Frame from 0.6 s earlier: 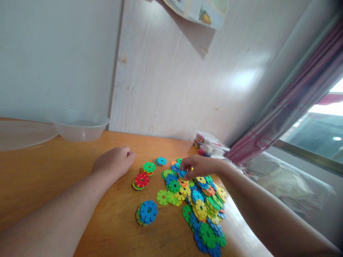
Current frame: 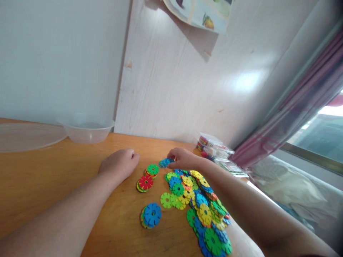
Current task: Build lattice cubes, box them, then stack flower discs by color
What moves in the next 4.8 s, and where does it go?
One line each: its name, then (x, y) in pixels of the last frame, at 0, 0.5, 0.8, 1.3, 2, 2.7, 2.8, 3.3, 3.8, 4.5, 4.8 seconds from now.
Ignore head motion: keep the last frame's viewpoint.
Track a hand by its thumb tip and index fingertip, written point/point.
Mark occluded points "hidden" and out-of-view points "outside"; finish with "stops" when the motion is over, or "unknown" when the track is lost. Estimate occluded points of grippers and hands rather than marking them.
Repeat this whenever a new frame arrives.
blue flower disc: hidden (175, 166) (182, 168) (164, 163) (165, 163) (165, 163) (165, 163) hidden hidden hidden hidden
blue flower disc: hidden hidden hidden hidden (182, 169) (179, 164) (174, 161) (164, 163) stops
green flower disc: (178, 189) (178, 189) (178, 189) (178, 189) (178, 189) (178, 189) (178, 189) (178, 189) (178, 189) (158, 169) (152, 170)
right hand: (170, 167)/(169, 161) (177, 172)/(174, 165) (182, 173)/(180, 165) (164, 168)/(164, 158) (185, 175)/(177, 169) (180, 170)/(179, 163) (176, 167)/(175, 160) (168, 165)/(167, 157) (183, 198)/(175, 184) (162, 176)/(160, 166) (157, 175)/(155, 164)

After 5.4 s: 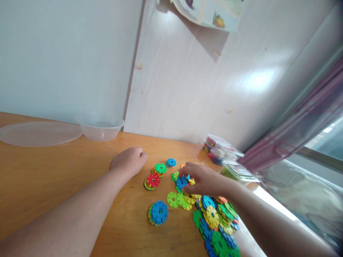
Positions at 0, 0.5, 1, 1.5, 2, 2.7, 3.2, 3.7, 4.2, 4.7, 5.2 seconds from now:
blue flower disc: (182, 182) (175, 178) (153, 180) stops
light blue flower disc: hidden hidden hidden (186, 173) (186, 172) (187, 172) (164, 204) (161, 210) stops
dark blue flower disc: hidden hidden hidden (182, 181) (182, 181) (182, 181) (182, 181) (182, 181) (182, 181) (168, 184) (168, 185)
right hand: (185, 190)/(180, 179) (177, 185)/(173, 175) (160, 185)/(154, 173) (189, 177)/(186, 171) (187, 180)/(187, 173) (189, 180)/(188, 172) (169, 221)/(163, 199) (187, 175)/(185, 170) (183, 186)/(183, 177) (171, 188)/(170, 177) (181, 183)/(178, 173)

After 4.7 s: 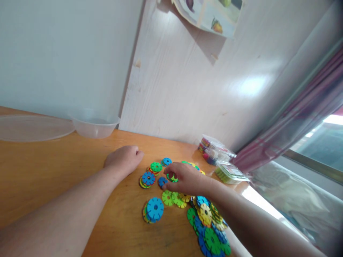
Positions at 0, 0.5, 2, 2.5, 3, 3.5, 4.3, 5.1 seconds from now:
yellow flower disc: hidden hidden (187, 179) (180, 174) (164, 183) (164, 183) (164, 183) hidden
green flower disc: hidden hidden (177, 177) (177, 177) (177, 177) (177, 177) (175, 176) (164, 182)
right hand: (166, 186)/(166, 175) (176, 182)/(173, 172) (186, 181)/(191, 179) (182, 178)/(183, 174) (175, 176)/(175, 173) (178, 179)/(180, 172) (179, 178)/(179, 171) (176, 177)/(175, 171)

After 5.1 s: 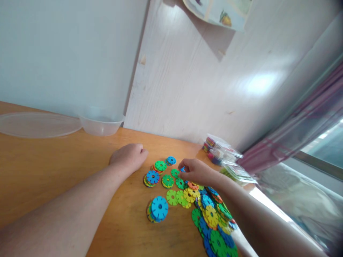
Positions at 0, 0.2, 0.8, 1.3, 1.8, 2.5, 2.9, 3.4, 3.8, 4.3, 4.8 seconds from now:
green flower disc: (175, 173) (175, 173) (175, 173) (174, 174) (167, 181) (167, 181) (167, 181) (167, 181) (167, 181) hidden hidden
yellow flower disc: hidden hidden hidden hidden hidden hidden (195, 180) (195, 178) (191, 174) (168, 179) (170, 179)
right hand: (180, 176)/(180, 170) (175, 178)/(178, 171) (175, 179)/(178, 172) (176, 179)/(177, 171) (182, 182)/(180, 174) (196, 199)/(187, 183) (202, 189)/(188, 180) (200, 185)/(195, 179) (194, 179)/(192, 173) (169, 187)/(171, 175) (169, 188)/(172, 176)

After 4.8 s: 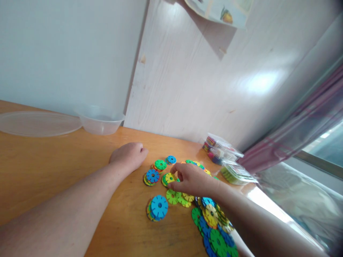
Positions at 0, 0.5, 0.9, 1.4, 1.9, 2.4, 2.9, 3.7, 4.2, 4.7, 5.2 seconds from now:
orange flower disc: hidden hidden (191, 181) (189, 180) (174, 175) (168, 178) (168, 178) hidden hidden hidden hidden
yellow flower disc: (192, 189) (192, 189) (192, 189) (192, 189) (191, 189) (189, 189) (184, 179) (168, 177) (168, 177) hidden hidden
yellow flower disc: (189, 194) (189, 194) (189, 194) (189, 194) (189, 194) (189, 194) (189, 194) (188, 194) (173, 176) (169, 176) (170, 177)
right hand: (169, 187)/(172, 175) (180, 178)/(178, 170) (202, 187)/(188, 180) (198, 187)/(186, 178) (177, 186)/(175, 173) (194, 193)/(186, 180) (188, 188)/(184, 177) (193, 205)/(186, 188) (177, 184)/(178, 174) (166, 186)/(169, 172) (186, 201)/(183, 186)

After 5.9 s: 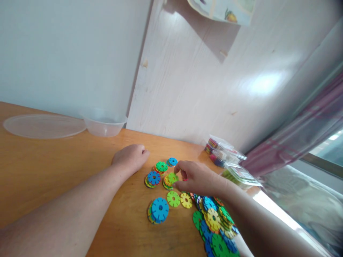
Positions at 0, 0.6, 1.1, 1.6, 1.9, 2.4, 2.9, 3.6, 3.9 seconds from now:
yellow flower disc: (186, 200) (186, 200) (186, 200) (186, 200) (186, 200) (187, 201) (179, 197) (172, 199) (172, 199)
right hand: (176, 186)/(176, 174) (177, 210)/(175, 198) (180, 212)/(176, 200) (174, 206)/(173, 197) (191, 200)/(186, 196) (191, 208)/(189, 198) (183, 207)/(181, 192) (187, 190)/(182, 181) (187, 190)/(185, 184)

